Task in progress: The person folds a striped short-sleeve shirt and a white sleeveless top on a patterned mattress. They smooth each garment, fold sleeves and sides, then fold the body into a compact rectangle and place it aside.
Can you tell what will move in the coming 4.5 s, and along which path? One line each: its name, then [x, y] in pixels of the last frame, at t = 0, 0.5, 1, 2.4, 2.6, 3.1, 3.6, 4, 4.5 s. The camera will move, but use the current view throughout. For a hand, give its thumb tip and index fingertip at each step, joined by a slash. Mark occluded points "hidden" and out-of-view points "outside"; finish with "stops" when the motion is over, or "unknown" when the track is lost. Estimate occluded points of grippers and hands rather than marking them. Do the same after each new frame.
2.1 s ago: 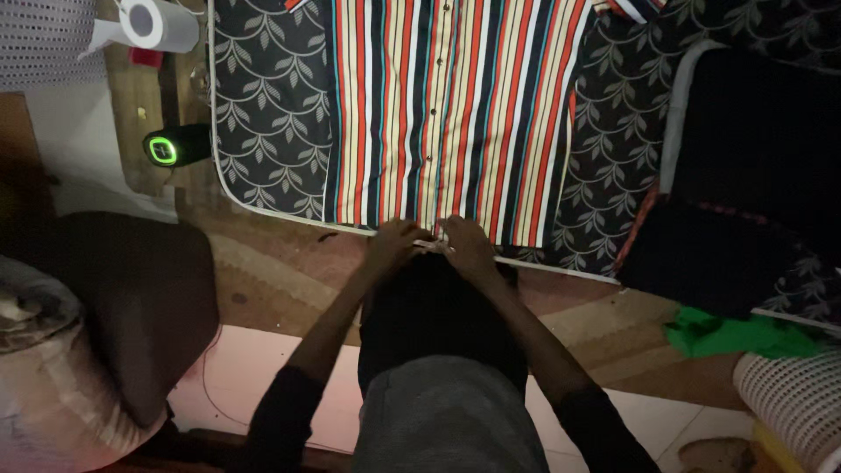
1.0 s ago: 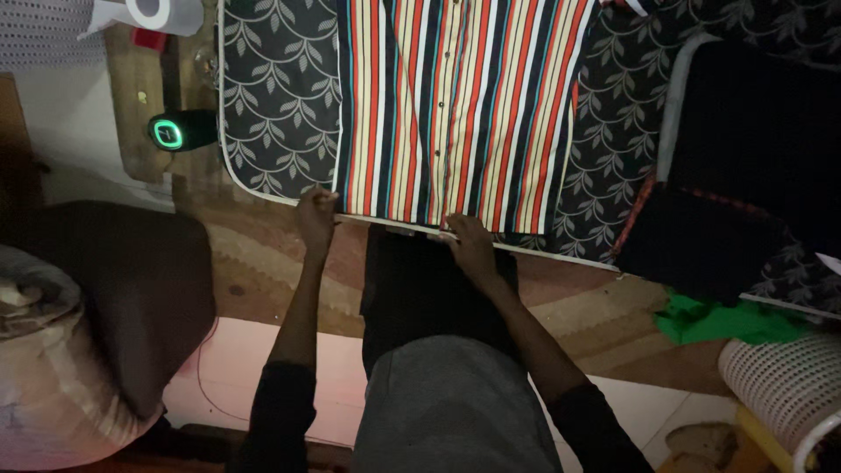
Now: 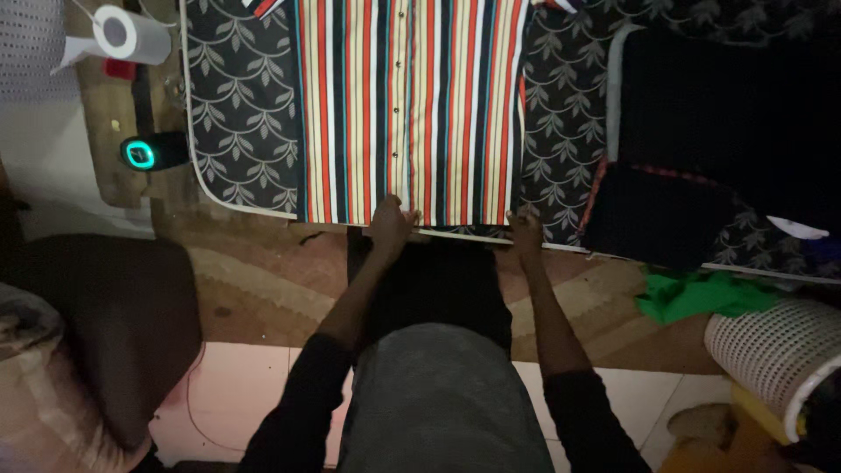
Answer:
striped short-sleeve shirt: [407, 92] [409, 84] [412, 60] [434, 32] [435, 24] [429, 32] [461, 33] [449, 38] [465, 51]
left hand: [411, 213]/[396, 204] [413, 209]/[406, 202] [409, 207]/[397, 202] [270, 58]/[260, 58] outside outside outside outside outside
right hand: [506, 207]/[510, 209] [505, 212]/[511, 221] [512, 211]/[515, 222] [367, 183]/[376, 190] [317, 170]/[339, 167] [329, 166]/[336, 166] [384, 176]/[387, 175] [394, 195]/[396, 198] [405, 204]/[411, 203]

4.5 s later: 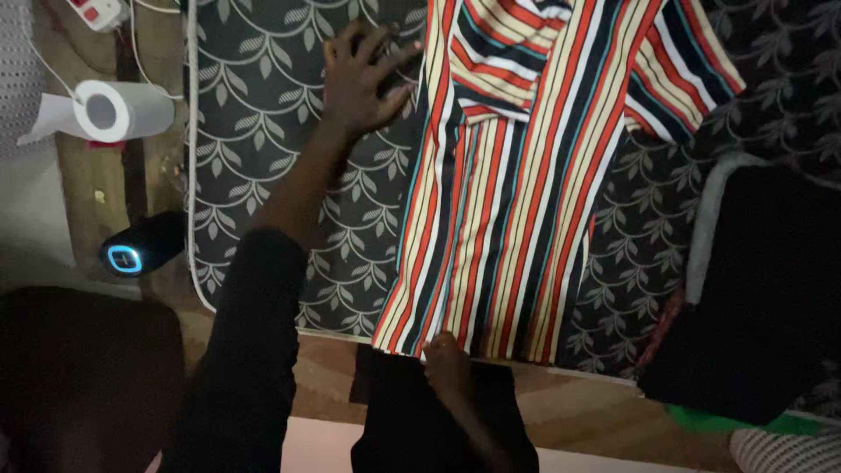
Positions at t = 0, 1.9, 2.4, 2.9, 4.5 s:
striped short-sleeve shirt: [515, 164] hidden [503, 167] [489, 202] [505, 186]
left hand: [414, 92]/[415, 47] [420, 116]/[415, 68] [420, 117]/[415, 70] unknown

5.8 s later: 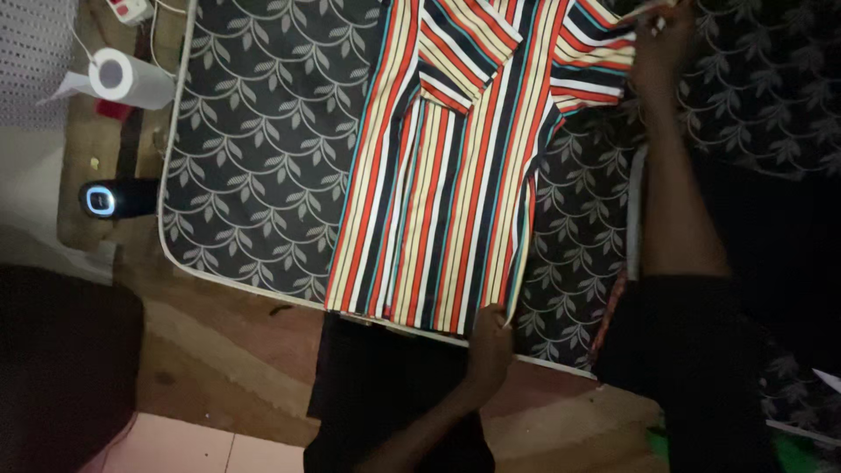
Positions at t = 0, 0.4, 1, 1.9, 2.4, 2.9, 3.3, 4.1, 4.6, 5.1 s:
striped short-sleeve shirt: [457, 145] [423, 139] [426, 132] [432, 112] [434, 103] [439, 92] [444, 81] [448, 85] [437, 128] [433, 130]
left hand: [502, 324]/[502, 311] [416, 312]/[415, 314] [406, 127]/[400, 138] unknown
right hand: [639, 7]/[644, 8] outside [522, 100]/[524, 110] [518, 104]/[519, 116] [519, 107]/[522, 114] [525, 106]/[525, 116] [524, 109]/[524, 118] [527, 111]/[527, 123] [540, 100]/[540, 107] [457, 304]/[483, 306]

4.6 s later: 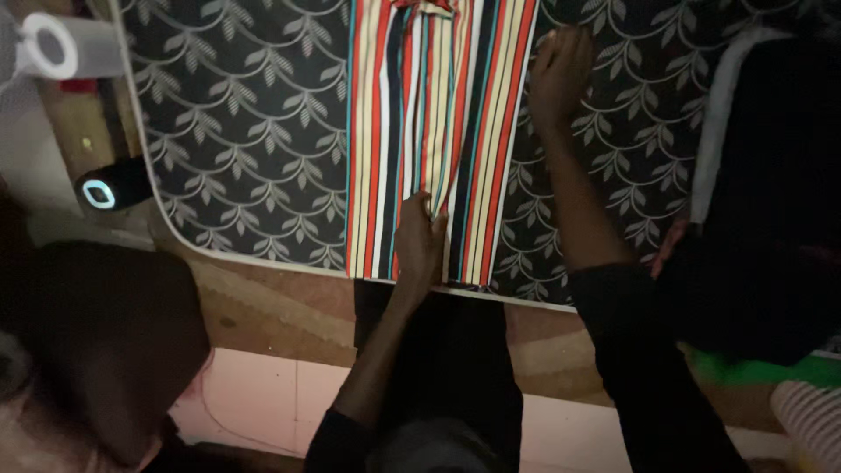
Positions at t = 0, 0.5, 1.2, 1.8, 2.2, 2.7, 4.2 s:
striped short-sleeve shirt: [436, 85] [432, 89] [442, 157] [453, 195] [449, 224] [447, 235] [435, 171]
left hand: [443, 218]/[426, 203] [372, 282]/[356, 268] [397, 311]/[366, 293] [388, 340]/[389, 333] [385, 352]/[388, 344] [379, 359]/[398, 346] [372, 255]/[360, 245]
right hand: [555, 37]/[556, 44] [471, 269]/[499, 266] [479, 313]/[507, 286] [517, 328]/[517, 313] [531, 345]/[531, 343] [537, 357]/[526, 350] [497, 259]/[507, 244]

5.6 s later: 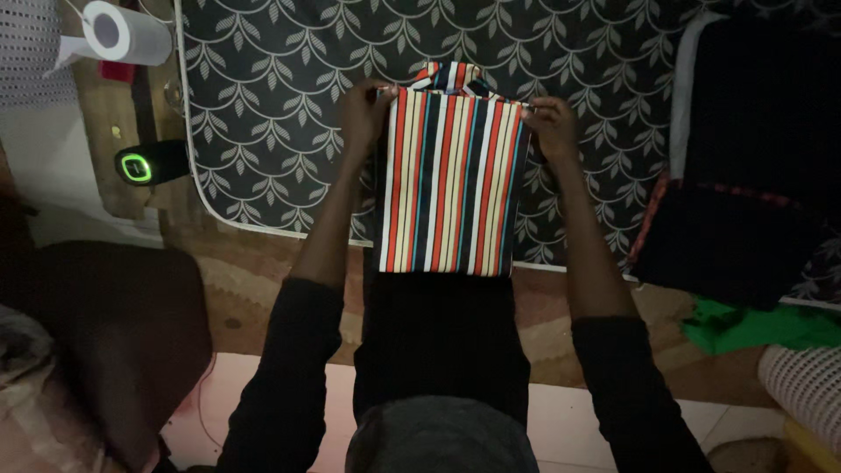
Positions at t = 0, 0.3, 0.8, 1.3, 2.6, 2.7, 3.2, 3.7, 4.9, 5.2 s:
striped short-sleeve shirt: [449, 177] [449, 165] [445, 159] [444, 163] [446, 180] [448, 177] [433, 214] [436, 173] [437, 194] [447, 188]
left hand: [396, 87]/[390, 90] [387, 67]/[387, 70] [440, 122]/[428, 83] [432, 135]/[415, 97] [377, 273]/[392, 253] [374, 275]/[390, 256] [363, 283]/[376, 256] [374, 134]/[365, 125] [372, 185]/[355, 181] [397, 182]/[376, 182]
right hand: [524, 112]/[533, 101] [530, 95]/[537, 85] [460, 116]/[487, 82] [461, 134]/[489, 98] [501, 285]/[494, 263] [507, 288]/[500, 267] [518, 268]/[519, 250] [507, 129]/[512, 125] [509, 172]/[521, 193] [509, 172]/[524, 183]

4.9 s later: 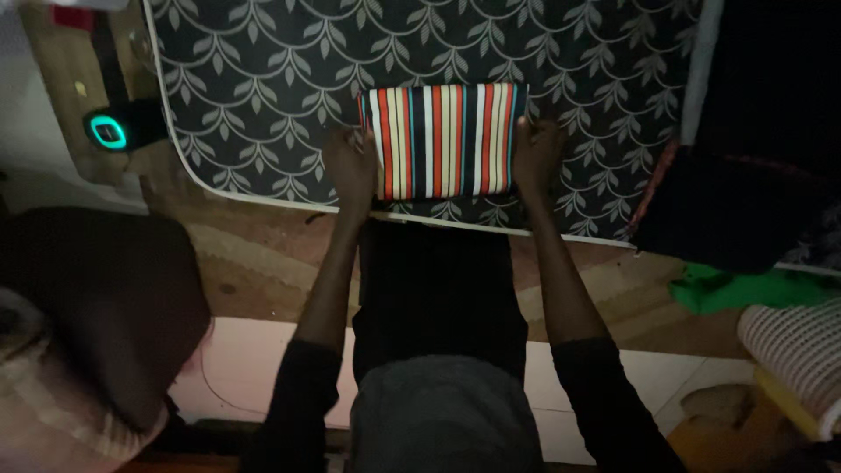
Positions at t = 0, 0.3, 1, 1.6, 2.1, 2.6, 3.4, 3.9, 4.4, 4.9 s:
striped short-sleeve shirt: [442, 141] [450, 129] [562, 165] [713, 186] [778, 186] [778, 179] [759, 194] stops
white sleeveless top: hidden hidden hidden hidden hidden hidden outside outside outside [548, 245]
left hand: [372, 130]/[353, 125] [399, 127]/[375, 126] [522, 173]/[508, 170] [705, 183]/[698, 167] [797, 231]/[830, 180] [781, 234]/[821, 183] outside outside [736, 67]/[727, 76] [497, 217]/[490, 163]
right hand: [518, 116]/[529, 139] [518, 116]/[532, 129] [668, 193]/[671, 184] [834, 223]/[821, 226] outside outside outside outside [827, 149]/outside [577, 227]/[555, 203]

